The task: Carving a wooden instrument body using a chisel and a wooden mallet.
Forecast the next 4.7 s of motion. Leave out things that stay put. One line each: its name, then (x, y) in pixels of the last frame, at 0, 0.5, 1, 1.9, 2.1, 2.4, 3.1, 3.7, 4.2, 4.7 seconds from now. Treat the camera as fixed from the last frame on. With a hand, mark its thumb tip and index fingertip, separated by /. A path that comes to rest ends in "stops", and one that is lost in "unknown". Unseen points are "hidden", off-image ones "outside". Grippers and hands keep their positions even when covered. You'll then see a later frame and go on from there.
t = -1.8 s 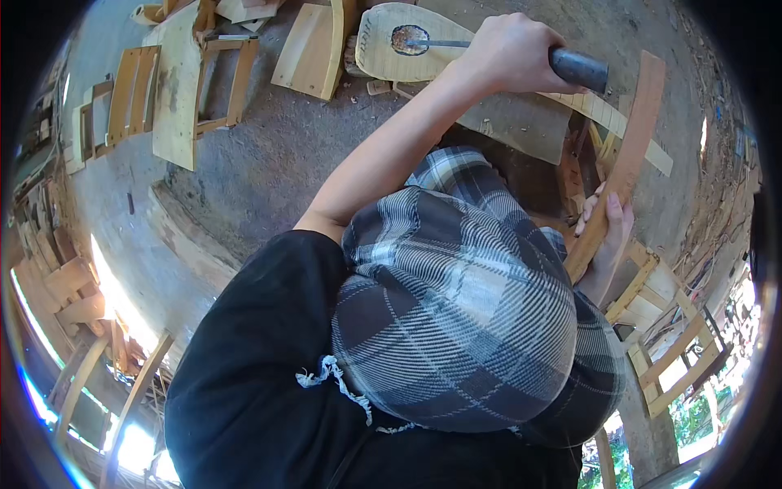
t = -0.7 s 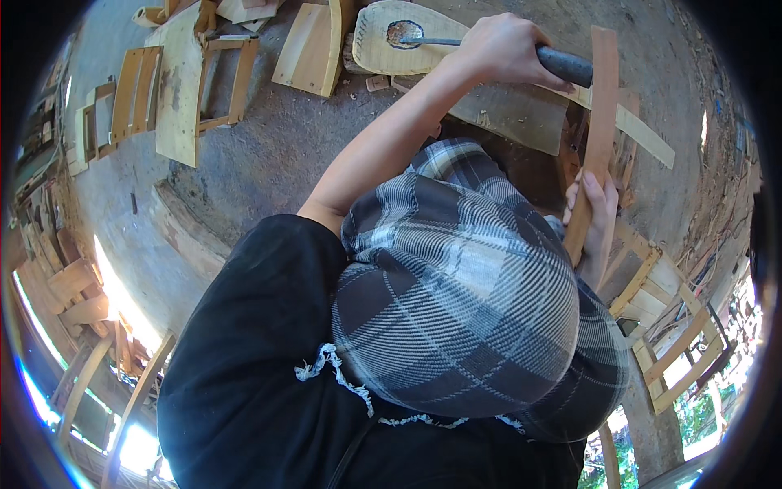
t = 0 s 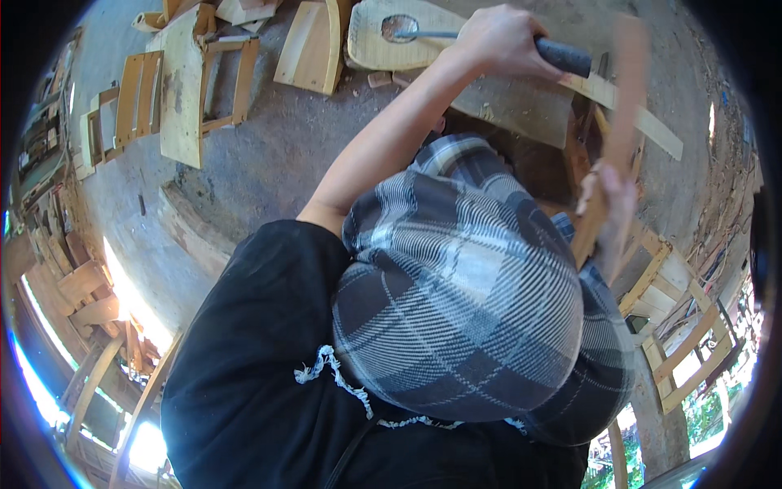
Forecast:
chisel with dark handle: (549, 51) (540, 57) (539, 50) (544, 43) (547, 42) (541, 46) (536, 48) (530, 50) (530, 41) (535, 54)
wooden stick mallet: (621, 142) (585, 133) (622, 147) (632, 154) (664, 206) (655, 181) (581, 120) (573, 117) (595, 137) (590, 117)
left hand: (563, 72)/(540, 51) (559, 82)/(526, 56) (556, 73)/(527, 49) (560, 64)/(542, 38) (567, 63)/(544, 42) (556, 69)/(533, 45) (549, 65)/(525, 43) (547, 69)/(522, 43) (542, 60)/(516, 41) (553, 89)/(526, 48)
right hand: (597, 164)/(592, 162) (572, 159)/(568, 154) (610, 164)/(599, 165) (613, 191)/(611, 171) (647, 209)/(633, 183) (645, 190)/(626, 167) (566, 154)/(562, 155) (562, 150)/(556, 152) (584, 159)/(570, 157) (582, 124)/(608, 104)

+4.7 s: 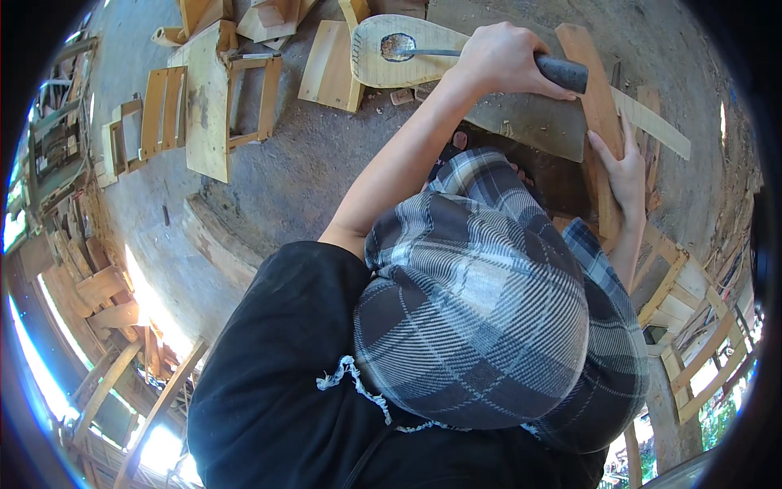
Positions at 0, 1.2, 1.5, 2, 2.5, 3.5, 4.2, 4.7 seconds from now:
chisel with dark handle: (547, 68) (602, 104) (586, 88) (589, 79) (585, 81) (578, 92) (579, 69) (572, 61)
wooden stick mallet: (604, 127) (635, 139) (677, 167) (639, 165) (666, 185) (662, 178) (673, 192) (612, 138)
left hand: (567, 103)/(539, 62) (606, 134)/(592, 95) (595, 120)/(573, 81) (598, 108)/(582, 71) (577, 93)/(574, 70) (575, 101)/(572, 83) (582, 74)/(571, 61) (573, 66)/(567, 52)
right hand: (595, 136)/(619, 113) (626, 148)/(645, 125) (662, 181)/(675, 156) (620, 201)/(631, 186) (638, 192)/(628, 178) (637, 203)/(632, 191) (661, 193)/(646, 176) (598, 153)/(600, 145)

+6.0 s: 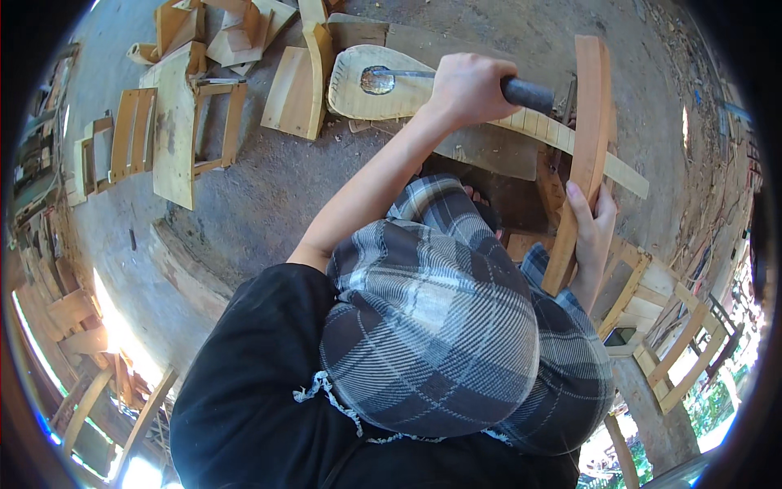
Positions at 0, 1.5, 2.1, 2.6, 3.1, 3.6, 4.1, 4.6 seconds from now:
chisel with dark handle: (514, 90) (516, 59) (522, 56) (524, 77) (525, 95) (522, 64) (531, 83) (517, 78)
wooden stick mallet: (588, 164) (593, 148) (609, 146) (583, 131) (628, 167) (618, 164) (552, 150) (556, 154)
left hand: (517, 100)/(505, 81) (522, 80)/(513, 54) (528, 79)/(520, 55) (524, 100)/(518, 74) (518, 111)/(512, 88) (527, 89)/(519, 63) (538, 105)/(528, 77) (522, 89)/(522, 67)
right hand: (572, 185)/(574, 176) (570, 181)/(573, 170) (577, 184)/(582, 169) (554, 185)/(557, 176) (592, 193)/(585, 182) (604, 189)/(601, 180) (538, 154)/(564, 135) (540, 164)/(565, 146)

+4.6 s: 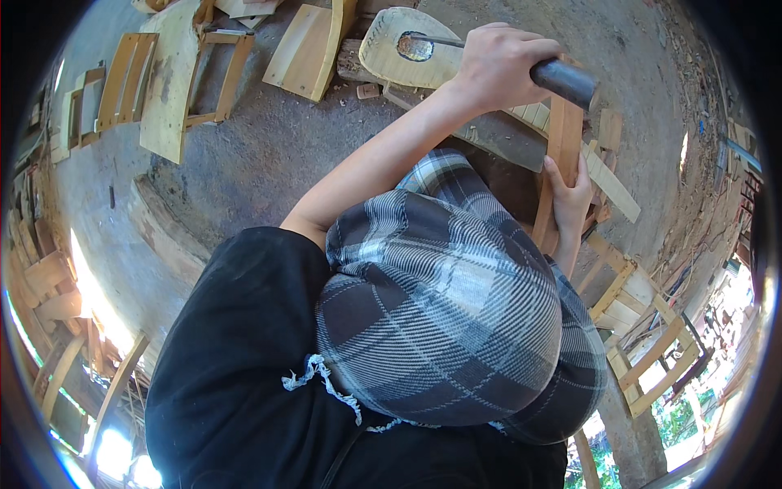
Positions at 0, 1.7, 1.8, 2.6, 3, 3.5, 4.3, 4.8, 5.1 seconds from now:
chisel with dark handle: (546, 75) (545, 29) (531, 23) (546, 14) (542, 3) (544, 7) outside (446, 11) (451, 9)
wooden stick mallet: (563, 153) (676, 195) (637, 139) (721, 172) (618, 94) (689, 143) (627, 102) (628, 95) (658, 89)
left hand: (548, 86)/(553, 65) (544, 42)/(534, 16) (538, 39)/(528, 13) (548, 20)/(534, 1) (534, 16)/outside (536, 5)/outside outside outside outside
right hand: (548, 160)/(572, 147) (657, 221)/(656, 155) (626, 182)/(630, 133) (687, 97)/(677, 70) (616, 66)/(622, 68) (682, 73)/(664, 69) (630, 46)/(626, 62) (608, 11)/(610, 17) outside/(620, 10)

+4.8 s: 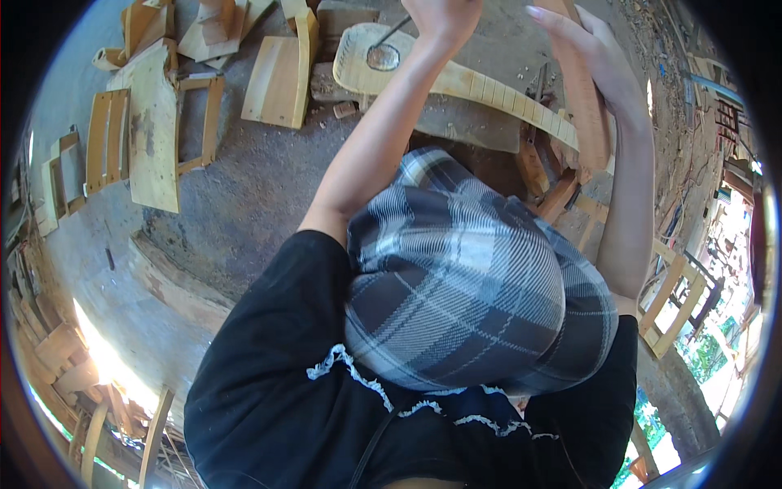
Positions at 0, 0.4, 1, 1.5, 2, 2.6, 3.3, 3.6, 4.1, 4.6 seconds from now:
chisel with dark handle: (401, 24) (404, 22) outside (493, 52) (463, 4) outside outside outside outside outside
wooden stick mallet: (578, 71) (602, 61) (598, 64) (590, 77) (636, 100) (596, 62) (569, 44) (580, 35) (580, 51) (612, 26)
left hand: outside outside outside (493, 52)/(495, 40) (458, 4)/outside outside outside outside outside outside
right hand: (548, 4)/(550, 3) outside (579, 4)/(575, 23) (580, 49)/(573, 60) (617, 76)/(597, 82) (574, 35)/(565, 52) (556, 1)/(548, 15) (573, 0)/(568, 22) (590, 18)/(582, 31) (587, 13)/(573, 26)

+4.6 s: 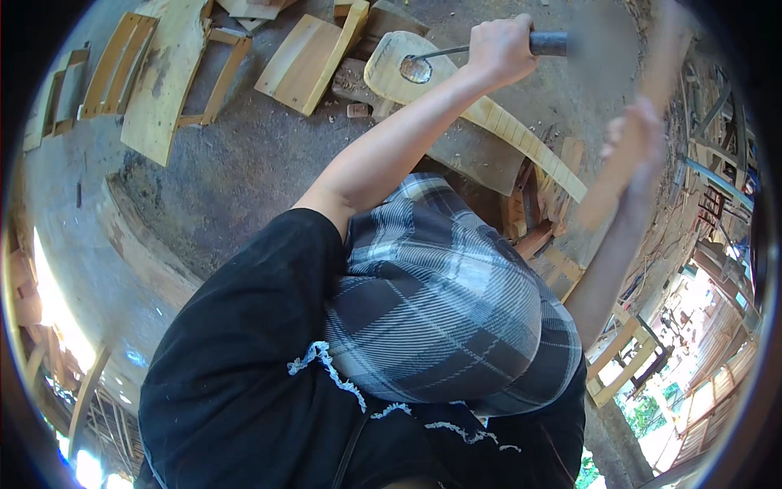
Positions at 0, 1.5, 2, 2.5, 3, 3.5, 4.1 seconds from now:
chisel with dark handle: (540, 44) (349, 47) (345, 42) (326, 53) (328, 50) (332, 58) (362, 49)
wooden stick mallet: (643, 120) (543, 162) (576, 198) (578, 202) (571, 203) (569, 208) (564, 221)
left hand: (535, 51)/(530, 37) (371, 60)/(342, 64) (370, 62)/(359, 48) (358, 64)/(353, 30) (365, 69)/(355, 27) (360, 69)/(350, 33) (380, 70)/(368, 57)
right hand: (627, 103)/(607, 107) (526, 169)/(540, 162) (588, 198)/(580, 186) (595, 206)/(587, 191) (591, 211)/(584, 195) (584, 213)/(578, 195) (582, 216)/(574, 210)

